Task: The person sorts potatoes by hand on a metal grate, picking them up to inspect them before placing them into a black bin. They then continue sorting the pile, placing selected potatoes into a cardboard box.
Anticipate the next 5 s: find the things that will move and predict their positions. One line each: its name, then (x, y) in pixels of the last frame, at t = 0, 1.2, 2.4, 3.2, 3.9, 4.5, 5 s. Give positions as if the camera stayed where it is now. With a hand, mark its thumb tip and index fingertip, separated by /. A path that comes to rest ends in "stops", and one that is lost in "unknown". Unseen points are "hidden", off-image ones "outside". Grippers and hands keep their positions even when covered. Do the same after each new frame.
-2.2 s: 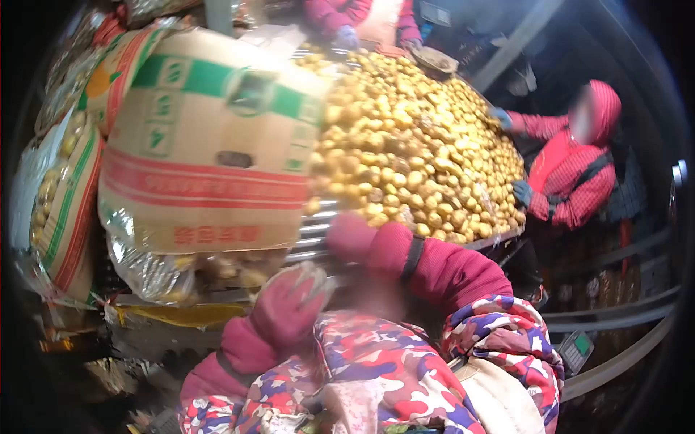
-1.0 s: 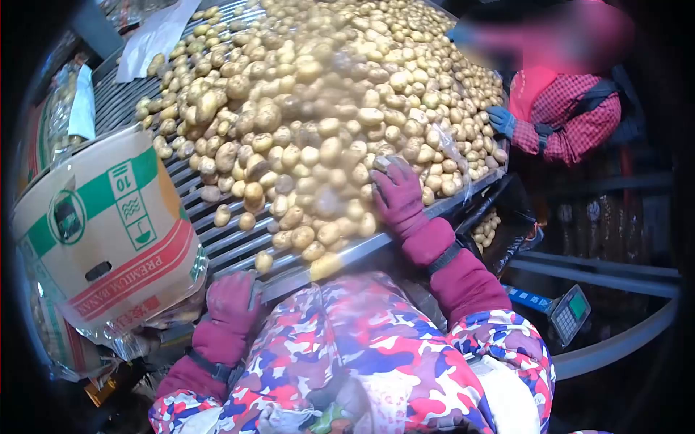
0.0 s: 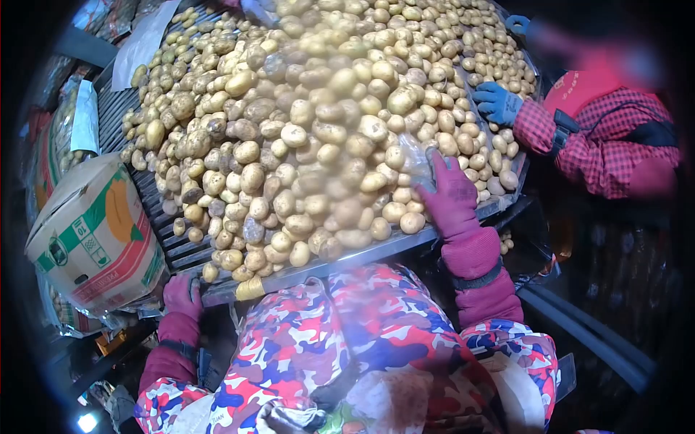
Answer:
clear plastic strip: (416, 161) (181, 312) (182, 308) (186, 297) (146, 300) hidden hidden
handful of potatoes: hidden hidden hidden hidden (191, 267) (197, 258) (188, 252)
left hand: (195, 287)/(192, 275) (199, 289)/(189, 276) (200, 292)/(190, 276) (198, 313)/(202, 300) (159, 244)/(186, 228) (173, 238)/(200, 232) (166, 236)/(186, 226)
right hand: (425, 180)/(432, 156) (178, 147)/(180, 124) (184, 205)/(188, 194) (282, 83)/(288, 65) (197, 272)/(176, 251) (230, 260)/(227, 243) (186, 262)/(181, 234)

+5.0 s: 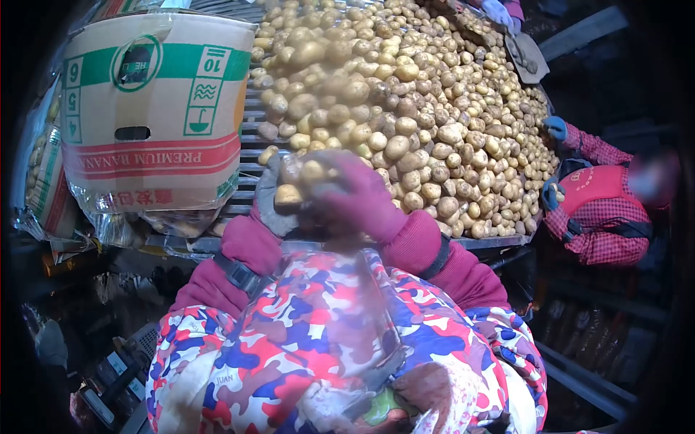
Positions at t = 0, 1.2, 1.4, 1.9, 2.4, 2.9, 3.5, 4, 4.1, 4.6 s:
handful of potatoes: (298, 182) (289, 172) (290, 169) (294, 174) (296, 175) (296, 174) (297, 176) (296, 176) (291, 174) (363, 161)
small handful of yellow potatoes: hidden hidden hidden (453, 141) (458, 140) (463, 139) hidden hidden hidden (523, 305)
left hand: (275, 154)/(313, 154) (260, 152)/(298, 151) (264, 152)/(298, 149) (271, 154)/(302, 152) (272, 157)/(300, 152) (273, 153)/(300, 153) (274, 152)/(306, 155) (269, 155)/(300, 157) (266, 156)/(304, 158) (347, 134)/(389, 136)
right hand: (325, 188)/(327, 157) (353, 157)/(354, 143) (333, 160)/(338, 156) (448, 147)/(445, 126) (406, 135)/(406, 113) (468, 146)/(465, 118) (373, 138)/(375, 127) (376, 133)/(379, 117) (388, 128)/(391, 107) (524, 303)/(530, 297)

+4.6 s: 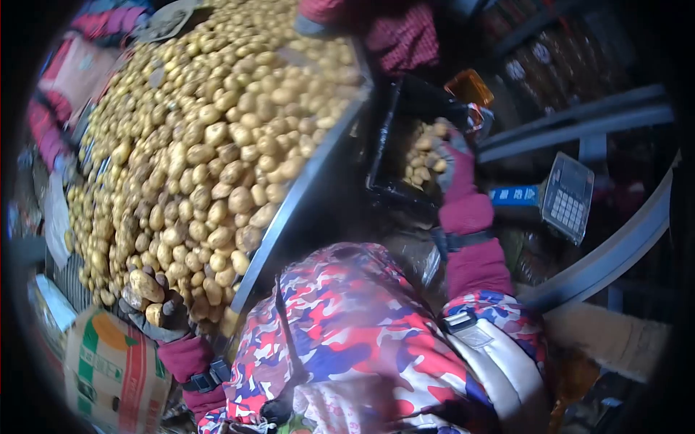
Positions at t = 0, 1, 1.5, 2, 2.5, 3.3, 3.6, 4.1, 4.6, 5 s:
handful of potatoes: (147, 295) (462, 255) hidden hidden hidden hidden hidden hidden hidden hidden
large pale potato: hidden hidden hidden hidden hidden hidden hidden hidden (432, 142) (438, 186)
left hand: (125, 302)/(133, 267) (471, 228)/(472, 247) (454, 236)/(465, 228) (550, 318)/(578, 305) outside (248, 165)/(248, 145) stops
right hand: (435, 140)/(437, 123) (391, 262)/(393, 256) (406, 259)/(407, 251) (420, 231)/(422, 223) (443, 238)/(444, 228) (435, 159)/(440, 152) (432, 128)/(425, 134) (386, 149)/(385, 148) (428, 158)/(435, 119) (432, 197)/(435, 175)

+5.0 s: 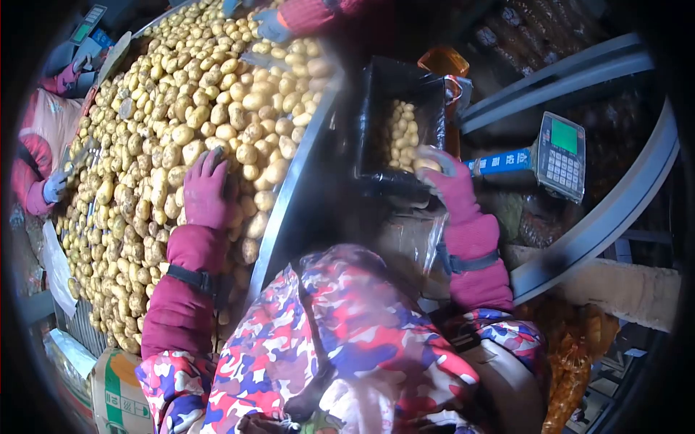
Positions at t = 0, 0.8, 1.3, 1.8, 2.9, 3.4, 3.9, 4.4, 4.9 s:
handful of large blemished potatoes: hidden hidden hidden hidden (171, 205) (165, 198) (184, 131) (189, 160) (180, 261)
left hand: (230, 182)/(226, 163) (231, 186)/(226, 156) (231, 187)/(217, 152) (200, 170)/(190, 145) (149, 220)/(169, 192) (160, 206)/(167, 186) (200, 141)/(173, 101) (169, 172)/(179, 153) (174, 245)/(171, 221)
right hand: (422, 178)/(422, 155) (265, 116)/(254, 97) (254, 109)/(250, 102) (266, 115)/(256, 97) (147, 176)/(136, 168) (155, 144)/(142, 141) (203, 141)/(199, 142) (194, 145)/(185, 126) (165, 177)/(146, 177)

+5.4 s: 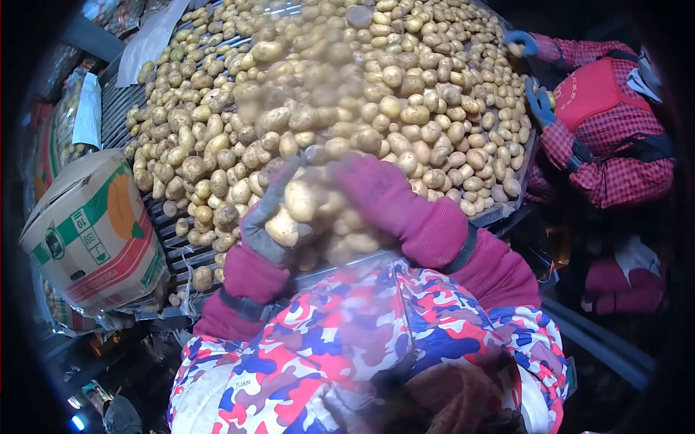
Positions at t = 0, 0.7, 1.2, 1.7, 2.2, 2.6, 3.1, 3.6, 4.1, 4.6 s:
handful of large blemished potatoes: (294, 213) (316, 228) (307, 227) (231, 233) (276, 203) (329, 188) (331, 191) (338, 184) stops
left hand: (290, 197)/(300, 161) (315, 228)/(325, 196) (276, 201)/(312, 178) (184, 220)/(220, 188) (234, 185)/(284, 155) (353, 178)/(346, 153) (300, 149)/(344, 146) (315, 140)/(360, 136) (307, 150)/(347, 145) (319, 149)/(355, 142)
right hand: (345, 194)/(340, 169) (314, 190)/(310, 161) (318, 189)/(307, 166) (276, 188)/(262, 171) (315, 185)/(303, 149) (358, 191)/(367, 144) (402, 126)/(415, 88) (450, 131)/(451, 104) (442, 104)/(441, 93) (405, 127)/(403, 114)

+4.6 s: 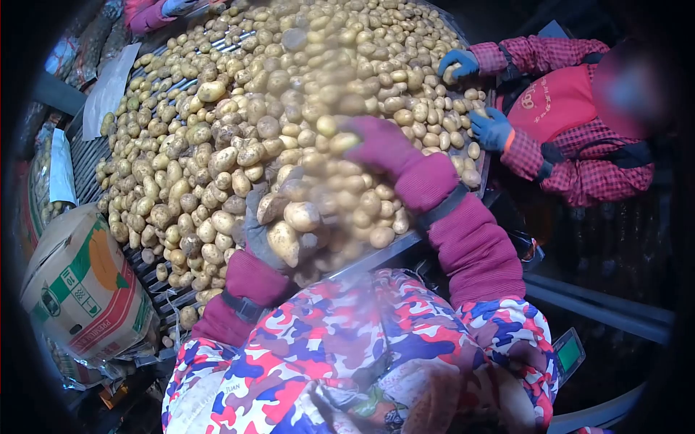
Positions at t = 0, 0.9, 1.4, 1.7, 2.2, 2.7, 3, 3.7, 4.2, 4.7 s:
handful of large blemished potatoes: (287, 222) (295, 221) (298, 223) (304, 234) (325, 248) (422, 377) hidden hidden hidden hidden
handful of yellow-green potatoes: (344, 142) (338, 137) (520, 294) (481, 359) hidden hidden hidden hidden hidden hidden
brown blemished potato: hidden hidden hidden hidden hidden hidden hidden hidden (393, 167) (405, 185)
left hand: (261, 189)/(297, 174) (274, 198)/(290, 172) (267, 204)/(302, 184) (277, 203)/(330, 203) (330, 225)/(370, 223) (441, 365)/(435, 364) (439, 335)/(441, 329) (326, 278)/(344, 250) stops
right hand: (347, 148)/(344, 134) (331, 144)/(324, 128) (529, 299)/(514, 279) (495, 361)/(487, 352) (384, 332)/(388, 335) (371, 332)/(378, 331) (381, 335)/(389, 334) (423, 322)/(434, 316) (387, 176)/(391, 157) (424, 178)/(409, 166)

